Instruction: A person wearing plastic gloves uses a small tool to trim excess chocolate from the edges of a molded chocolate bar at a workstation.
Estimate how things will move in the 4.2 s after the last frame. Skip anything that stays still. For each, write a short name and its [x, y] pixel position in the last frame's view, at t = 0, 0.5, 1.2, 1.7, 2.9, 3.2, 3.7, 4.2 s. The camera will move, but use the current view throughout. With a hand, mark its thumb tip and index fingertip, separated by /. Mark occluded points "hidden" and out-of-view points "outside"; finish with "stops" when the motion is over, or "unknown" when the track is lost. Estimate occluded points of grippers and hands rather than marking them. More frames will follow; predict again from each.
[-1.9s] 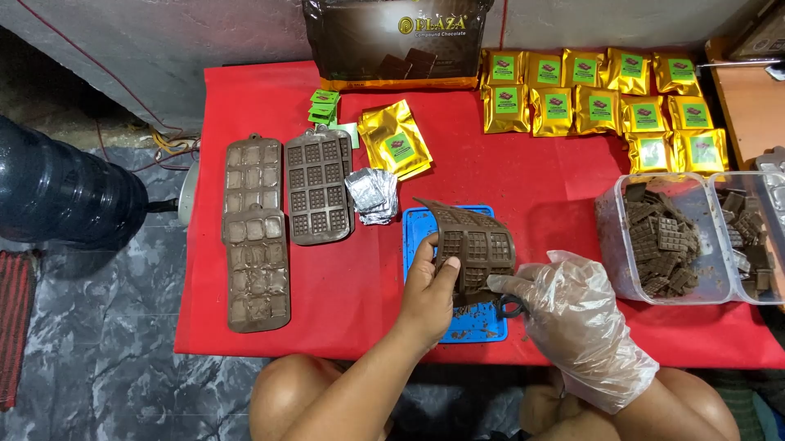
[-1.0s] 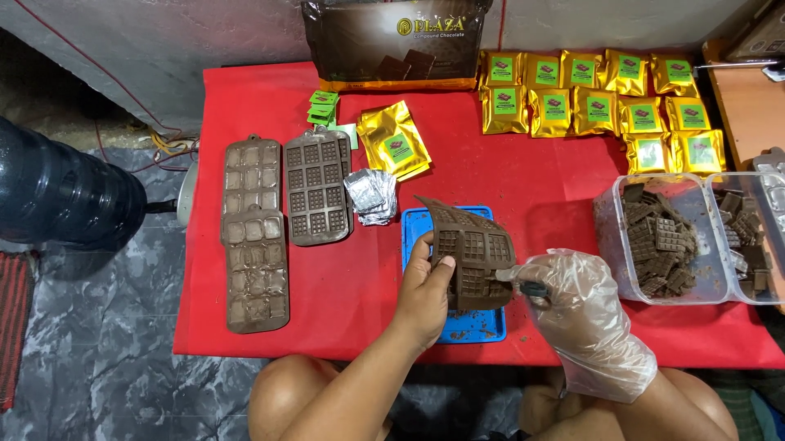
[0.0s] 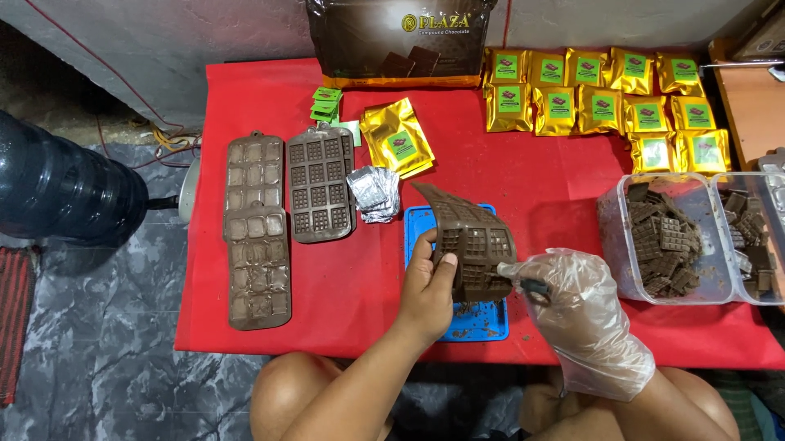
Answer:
brown silicone waffle-pattern chocolate mold: [471, 244] [441, 225] [445, 237] [447, 237] [469, 255] [471, 257] [475, 254] [468, 255]
small black-handled scissors: [525, 285] [514, 279] [508, 269] [510, 269] [519, 289] [528, 276] [540, 268] [537, 272]
left hand: [448, 258]/[456, 232] [427, 244]/[430, 217] [430, 248]/[426, 217] [434, 253]/[424, 218] [453, 271]/[440, 240] [451, 269]/[439, 237] [453, 299]/[472, 262] [462, 281]/[465, 251]
right hand: [525, 276]/[513, 282] [516, 286]/[506, 278] [517, 280]/[515, 275] [524, 282]/[522, 278] [529, 286]/[519, 276] [526, 276]/[519, 280] [525, 260]/[520, 269] [531, 256]/[526, 271]

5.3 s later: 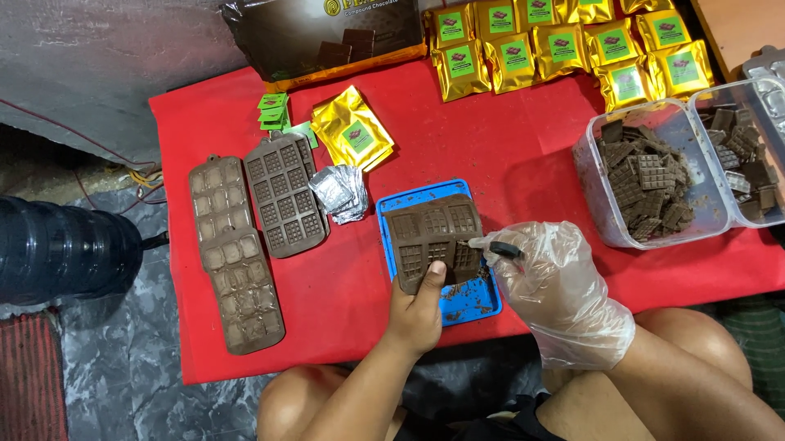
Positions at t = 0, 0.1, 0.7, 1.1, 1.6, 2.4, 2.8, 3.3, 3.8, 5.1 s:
small black-handled scissors: [495, 247] [494, 250] [475, 270] [492, 253] [489, 252] [478, 260] [480, 261] [483, 257] [483, 258] [493, 245]
left hand: [437, 261]/[449, 240] [436, 261]/[453, 244] [433, 257]/[452, 246] [439, 262]/[459, 251] [429, 261]/[452, 249] [431, 259]/[457, 256] [430, 261]/[452, 247] [429, 259]/[449, 241] [428, 258]/[446, 240] [438, 262]/[456, 248]
right hand: [485, 241]/[480, 238] [483, 243]/[475, 247] [476, 262]/[470, 260] [490, 249]/[485, 250] [489, 244]/[485, 250] [483, 259]/[482, 256] [477, 265]/[480, 257] [481, 267]/[486, 255] [480, 263]/[483, 252] [483, 236]/[487, 239]

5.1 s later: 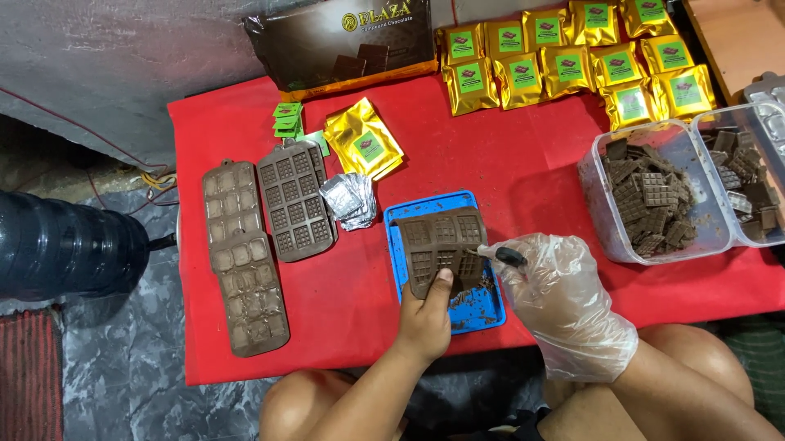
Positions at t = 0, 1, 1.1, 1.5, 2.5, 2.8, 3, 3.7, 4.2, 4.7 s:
brown silicone waffle-pattern chocolate mold: [443, 247] [446, 247] [449, 245] [438, 241] [425, 237] [424, 239] [423, 238] [424, 239] [433, 237] [439, 237]
small black-handled scissors: [500, 255] [515, 248] [503, 261] [500, 261] [489, 270] [486, 273] [499, 261] stops
left hand: [446, 269]/[464, 256] [445, 267]/[466, 256] [449, 270]/[469, 260] [437, 266]/[442, 242] [452, 266]/[455, 250] [448, 266]/[450, 244] [451, 265]/[447, 239] [451, 267]/[454, 244] [430, 272]/[447, 239] [438, 276]/[451, 243]
right hand: [491, 245]/[494, 248] [502, 250]/[498, 249] [489, 253]/[488, 251] [489, 258]/[485, 253] [478, 275]/[482, 263] [475, 273]/[475, 262] [487, 261]/[491, 251] [488, 264]/[487, 255] [491, 267]/[480, 257] [489, 268]/[488, 258]

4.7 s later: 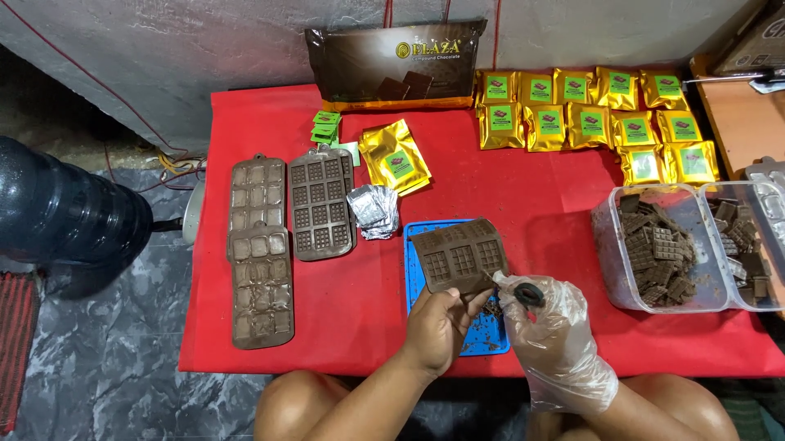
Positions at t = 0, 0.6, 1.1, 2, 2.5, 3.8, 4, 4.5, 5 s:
brown silicone waffle-pattern chocolate mold: [461, 255] [470, 262] [473, 260] [482, 263] [482, 262] [490, 268] stops
small black-handled scissors: [519, 290] [513, 295] [524, 288] [517, 294] [518, 297] [511, 303] stops
left hand: [456, 293]/[471, 263] [470, 295]/[478, 263] [473, 290]/[482, 271] [479, 293]/[492, 274] [479, 291]/[499, 286] [487, 297]/[505, 284] [488, 298]/[507, 286] [471, 293]/[497, 286] [470, 292]/[466, 315]
right hand: [509, 290]/[510, 280] [497, 292]/[495, 280] [521, 288]/[516, 275] [506, 295]/[506, 283] [510, 297]/[504, 282] [504, 299]/[498, 288] [502, 307]/[492, 294] [497, 301]/[491, 293] [494, 303]/[492, 294]

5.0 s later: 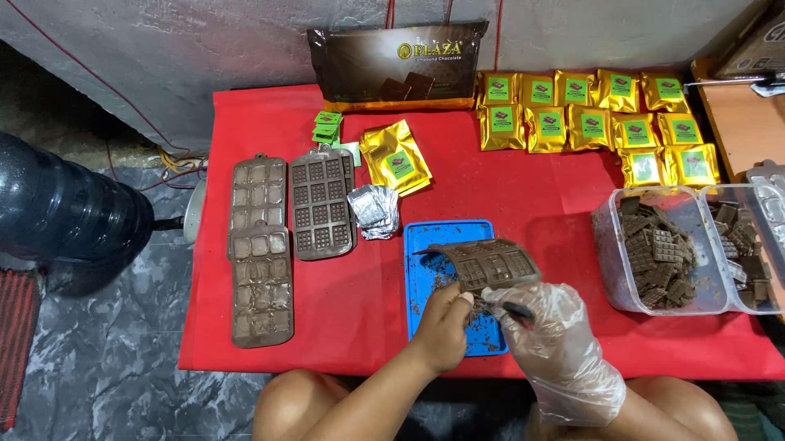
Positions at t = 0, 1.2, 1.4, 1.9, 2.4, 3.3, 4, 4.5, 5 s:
brown silicone waffle-pattern chocolate mold: [488, 266] [485, 277] [485, 278] [487, 280] [485, 275] [477, 259] [506, 286] [478, 286] [474, 273]
small black-handled scissors: [508, 307] [538, 286] [536, 289] [535, 287] [534, 287] [519, 313] [553, 346] stops
left hand: [469, 293]/[464, 316] [475, 316]/[470, 325] [473, 315]/[477, 321] [477, 317]/[487, 322] [475, 312]/[500, 311] [449, 307]/[489, 273] [476, 331]/[510, 321] [444, 271]/[466, 262] [453, 263]/[470, 266]
right hand: [493, 304]/[490, 296] [511, 299]/[504, 288] [511, 301]/[506, 291] [511, 294]/[507, 288] [510, 297]/[507, 289] [507, 303]/[519, 300] [545, 234]/[513, 259] [479, 297]/[474, 286] [472, 259]/[479, 264]

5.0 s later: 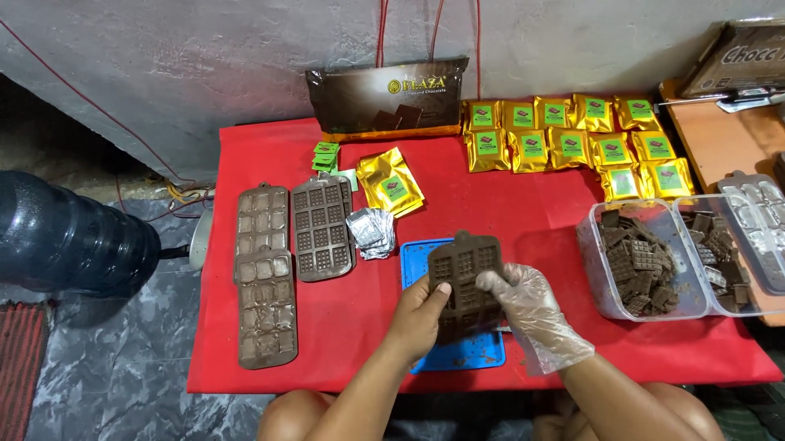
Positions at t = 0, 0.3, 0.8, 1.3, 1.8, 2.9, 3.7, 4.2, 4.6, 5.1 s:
brown silicone waffle-pattern chocolate mold: [466, 288] [462, 279] [445, 308] [445, 297] [459, 300] [468, 304] [462, 305] [463, 311] [466, 318] [467, 329]
left hand: [446, 280]/[461, 281] [437, 275]/[452, 272] [408, 275]/[447, 267] [407, 274]/[453, 275] [418, 275]/[462, 282] [449, 286]/[462, 273] [449, 288]/[462, 276] [452, 293]/[462, 268] [463, 315]/[479, 284] [465, 319]/[481, 288]
right hand: [463, 275]/[470, 279] [448, 294]/[457, 290] [452, 333]/[437, 317] [454, 341]/[428, 304] [463, 334]/[443, 298] [478, 288]/[504, 231] [466, 296]/[449, 266] [459, 309]/[452, 276] [454, 317]/[436, 276] [455, 321]/[447, 271]

